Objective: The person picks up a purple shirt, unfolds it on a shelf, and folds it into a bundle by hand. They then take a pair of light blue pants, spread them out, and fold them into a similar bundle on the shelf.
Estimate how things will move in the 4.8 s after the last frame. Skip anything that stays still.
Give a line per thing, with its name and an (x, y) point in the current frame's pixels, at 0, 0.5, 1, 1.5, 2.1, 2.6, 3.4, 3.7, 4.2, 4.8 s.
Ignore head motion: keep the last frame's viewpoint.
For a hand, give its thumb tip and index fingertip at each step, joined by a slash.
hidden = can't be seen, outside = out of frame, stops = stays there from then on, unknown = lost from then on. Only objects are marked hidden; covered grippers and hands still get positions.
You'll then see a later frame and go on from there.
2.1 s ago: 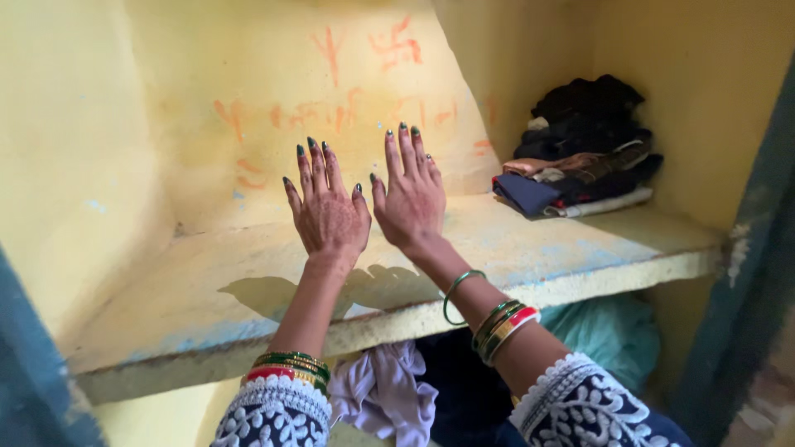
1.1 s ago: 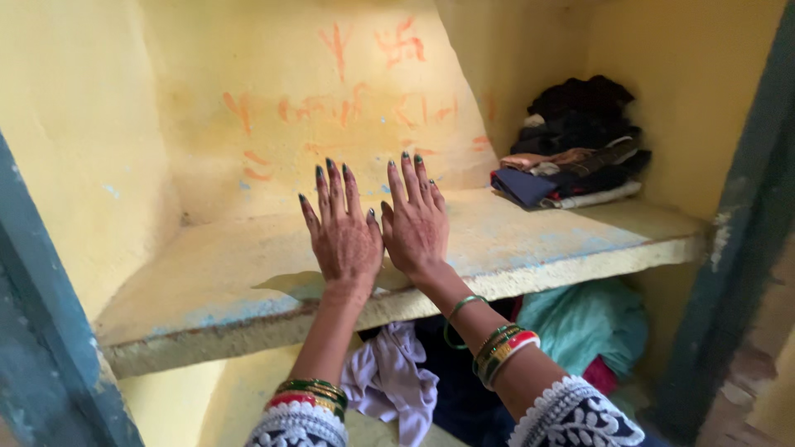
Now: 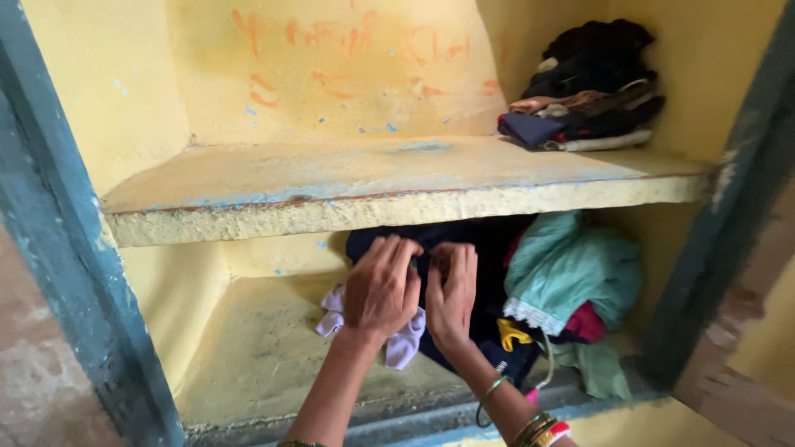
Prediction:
light purple ribbed shirt: (400, 340) (384, 315) (391, 310) (491, 313) (529, 115) outside (407, 81) (398, 78) (384, 84) (380, 90)
left hand: (412, 271)/(415, 254) (369, 300)/(366, 285) (388, 308)/(371, 286) (494, 238)/(451, 230) outside outside (399, 72)/outside outside outside outside
right hand: (436, 263)/(438, 254) (392, 319)/(410, 288) (408, 271)/(407, 259) (498, 178)/(473, 174) (569, 32)/outside outside outside outside outside outside

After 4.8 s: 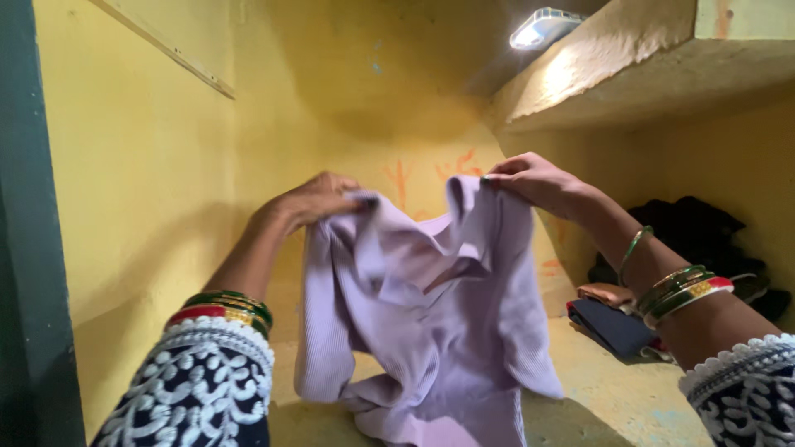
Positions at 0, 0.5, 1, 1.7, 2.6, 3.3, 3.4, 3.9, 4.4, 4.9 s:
light purple ribbed shirt: (429, 320) (437, 328) (418, 248) (404, 257) (417, 210) (420, 241) (422, 231) (581, 234) (472, 371) (476, 388)
left hand: (366, 209)/(368, 199) (361, 231)/(357, 212) (313, 87)/(310, 91) (298, 78)/(294, 71) (312, 50)/(308, 49) (319, 89)/(308, 68) (333, 92)/(325, 74) (432, 86)/(427, 90) (366, 212)/(363, 214) (391, 243)/(386, 237)
right hand: (488, 180)/(484, 185) (509, 218)/(501, 214) (494, 93)/(484, 104) (508, 62)/(500, 58) (520, 61)/(510, 53) (518, 68)/(509, 67) (527, 62)/(517, 60) (572, 73)/(555, 53) (523, 173)/(523, 185) (417, 380)/(427, 370)

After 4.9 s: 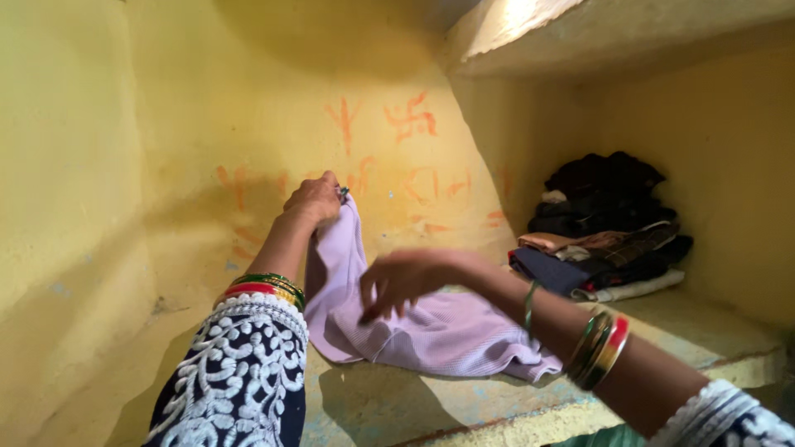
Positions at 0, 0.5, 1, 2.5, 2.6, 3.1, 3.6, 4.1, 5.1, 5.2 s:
light purple ribbed shirt: (422, 329) (412, 313) (427, 303) (459, 222) (458, 243) (458, 216) (493, 233) (413, 264) (391, 335) (386, 335)
left hand: (336, 191)/(331, 185) (297, 229)/(303, 220) (288, 229)/(298, 228) (321, 121)/(331, 124) (316, 156)/(322, 154) (391, 146)/(387, 135) (358, 162)/(358, 157) (270, 203)/(285, 195) (316, 368)/(302, 340) (317, 369)/(303, 338)
right hand: (365, 322)/(375, 313) (393, 284)/(389, 282) (426, 265)/(414, 245) (453, 90)/(444, 103) (423, 129)/(433, 133) (523, 116)/(516, 103) (495, 143)/(487, 136) (386, 186)/(375, 195) (335, 374)/(316, 341) (335, 375)/(316, 340)

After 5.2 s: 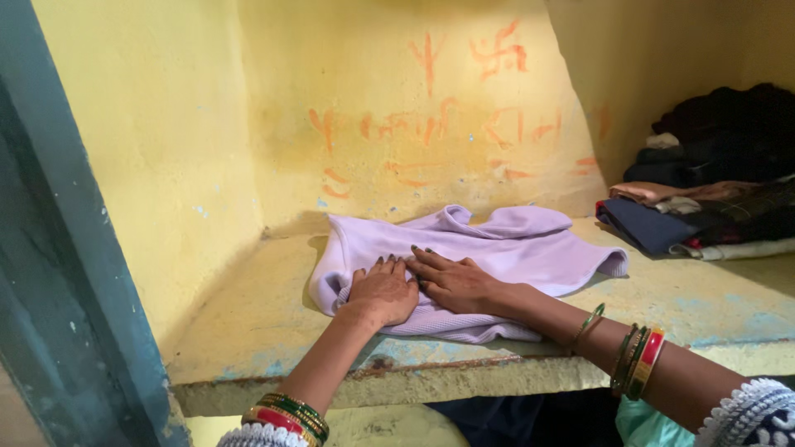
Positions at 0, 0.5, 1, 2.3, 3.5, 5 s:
light purple ribbed shirt: (472, 258) (450, 272) (471, 283) (478, 260) (475, 152) (474, 168)
left hand: (412, 280)/(399, 257) (411, 280)/(398, 258) (485, 253)/(481, 255) (516, 220)/(491, 220) (373, 93)/(352, 90) (395, 114)/(390, 125)
right hand: (426, 288)/(410, 260) (477, 280)/(476, 256) (564, 233)/(544, 216) (624, 215)/(606, 211) (610, 41)/(596, 36) (612, 59)/(601, 80)

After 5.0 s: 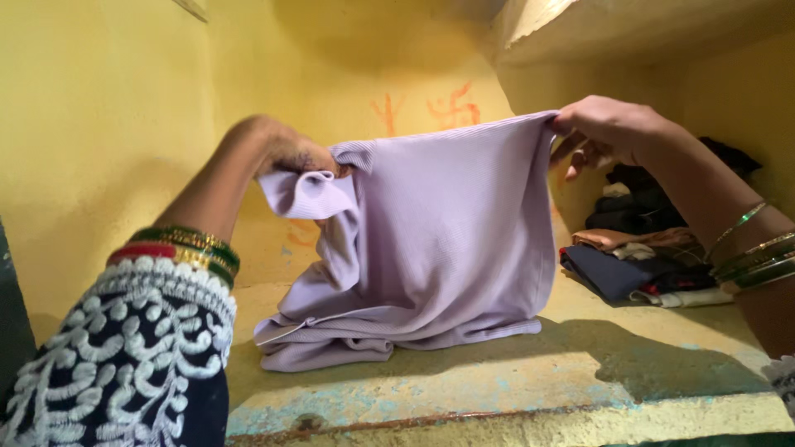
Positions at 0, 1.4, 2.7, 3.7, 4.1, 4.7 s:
light purple ribbed shirt: (422, 236) (417, 262) (394, 356) (399, 360) (406, 347) (406, 342)
left hand: (336, 179)/(331, 189) (332, 251)/(329, 247) (403, 375)/(391, 339) (457, 439)/(441, 402) (421, 418)/(425, 377) (314, 345)/(331, 334)
right hand: (560, 121)/(552, 142) (576, 220)/(557, 218) (422, 379)/(414, 343) (516, 404)/(494, 395) (569, 364)/(565, 353) (595, 327)/(573, 317)

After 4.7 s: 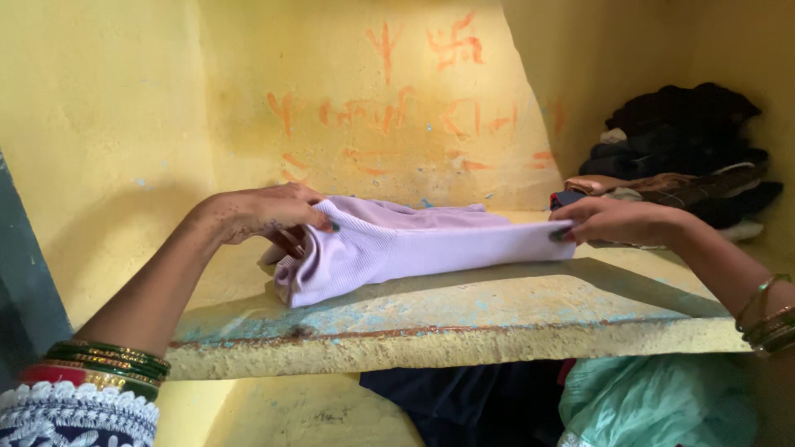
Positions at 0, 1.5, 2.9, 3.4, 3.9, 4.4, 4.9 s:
light purple ribbed shirt: (404, 246) (406, 222) (405, 250) (421, 249) (421, 256) stops
left hand: (327, 235)/(340, 232) (426, 261)/(417, 234) (308, 268)/(342, 254) (402, 277)/(405, 258) (420, 205)/(417, 191) (416, 214)/(420, 203) (423, 207)/(416, 194)
right hand: (569, 242)/(552, 236) (455, 253)/(445, 232) (587, 243)/(563, 232) (514, 265)/(500, 252) (485, 220)/(488, 209) (504, 200)/(497, 195) (516, 194)/(519, 189)

